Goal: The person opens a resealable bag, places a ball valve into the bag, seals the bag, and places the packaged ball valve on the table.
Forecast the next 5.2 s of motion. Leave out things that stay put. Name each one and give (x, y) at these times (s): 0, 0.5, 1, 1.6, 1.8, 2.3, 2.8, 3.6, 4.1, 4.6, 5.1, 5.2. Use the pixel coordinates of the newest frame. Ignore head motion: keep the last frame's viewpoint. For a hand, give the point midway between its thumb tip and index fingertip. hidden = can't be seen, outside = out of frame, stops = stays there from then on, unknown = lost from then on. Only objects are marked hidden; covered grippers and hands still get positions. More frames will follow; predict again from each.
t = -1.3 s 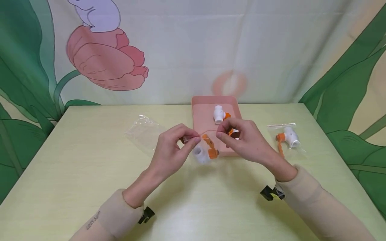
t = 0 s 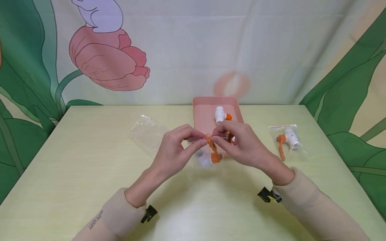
clear zip bag containing a ball valve: (207, 153) (204, 155) (207, 156) (210, 160) (210, 155) (207, 152) (209, 154) (207, 159) (204, 152) (205, 140) (211, 136) (212, 136)
left hand: (201, 139) (198, 138) (200, 139) (201, 140) (201, 141) (198, 139) (203, 140) (199, 143) (198, 137) (192, 127) (195, 125) (196, 125)

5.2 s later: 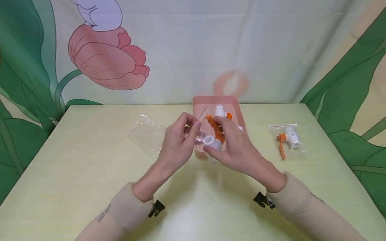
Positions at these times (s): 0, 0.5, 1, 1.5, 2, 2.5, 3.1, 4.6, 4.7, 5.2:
clear zip bag containing a ball valve: (212, 135) (220, 133) (239, 135) (258, 138) (271, 145) (275, 149) (278, 141) hidden hidden (283, 140)
clear zip bag containing a ball valve: (288, 139) (288, 139) (288, 139) (288, 139) (288, 139) (292, 132) (293, 129) (296, 132) stops
clear resealable bag with red strip: (151, 136) (151, 136) (151, 136) (151, 136) (151, 136) (151, 136) (151, 136) (161, 135) stops
left hand: (196, 124) (200, 125) (192, 128) (181, 131) (176, 136) (171, 137) (163, 140) (159, 141) (159, 141) (156, 139)
right hand: (202, 133) (210, 132) (227, 132) (248, 130) (255, 140) (258, 146) (263, 141) (244, 136) (243, 137) (236, 139)

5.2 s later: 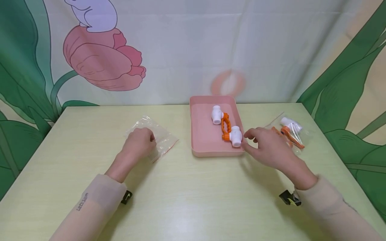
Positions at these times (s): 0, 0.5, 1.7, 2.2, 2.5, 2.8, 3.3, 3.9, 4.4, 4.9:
clear resealable bag with red strip: (155, 137) (158, 138) (183, 135) (189, 137) (192, 142) (200, 146) stops
left hand: (153, 140) (158, 135) (188, 146) (194, 149) (199, 151) (203, 146) (201, 143) stops
right hand: (233, 139) (225, 143) (200, 139) (203, 134) (204, 137) (202, 137) (202, 136) (204, 139) (202, 140) (199, 140)

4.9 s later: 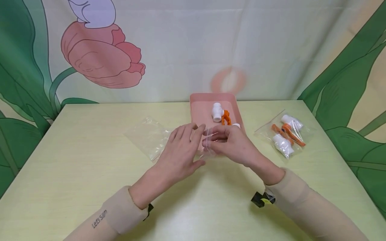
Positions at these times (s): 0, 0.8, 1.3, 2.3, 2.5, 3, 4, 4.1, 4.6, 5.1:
white ball valve with orange handle: (233, 126) (233, 126) (233, 126) (230, 133) (229, 134) (227, 136) (226, 137) (226, 137) (228, 138) (224, 129)
left hand: (198, 142) (192, 138) (190, 139) stops
right hand: (199, 138) (209, 129) (222, 124) (222, 135) (221, 135) (218, 137) (219, 131) (219, 131) (222, 134) (222, 126)

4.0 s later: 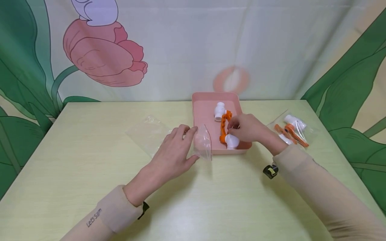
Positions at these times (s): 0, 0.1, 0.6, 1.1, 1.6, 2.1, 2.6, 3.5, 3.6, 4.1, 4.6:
white ball valve with orange handle: (229, 138) (230, 138) (232, 138) (228, 130) (227, 129) (221, 130) (219, 126) (215, 133) (214, 134) (208, 134) (207, 138)
right hand: (221, 130) (221, 130) (224, 134) (225, 126) (224, 124) (221, 125) (219, 124) (217, 127) (216, 128) (212, 129) (211, 132)

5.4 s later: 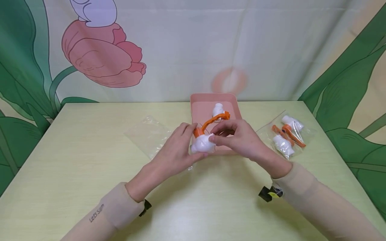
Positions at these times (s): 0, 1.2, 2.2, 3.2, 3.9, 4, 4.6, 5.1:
clear resealable bag with red strip: (194, 147) (195, 146) (198, 148) (201, 147) (202, 150) (202, 150) (199, 147) (197, 148)
white ball valve with orange handle: (204, 140) (200, 141) (202, 144) (201, 147) (201, 149) (201, 149) (197, 147) (196, 152)
right hand: (205, 136) (207, 127) (213, 128) (206, 129) (206, 132) (205, 132) (202, 136) (200, 138)

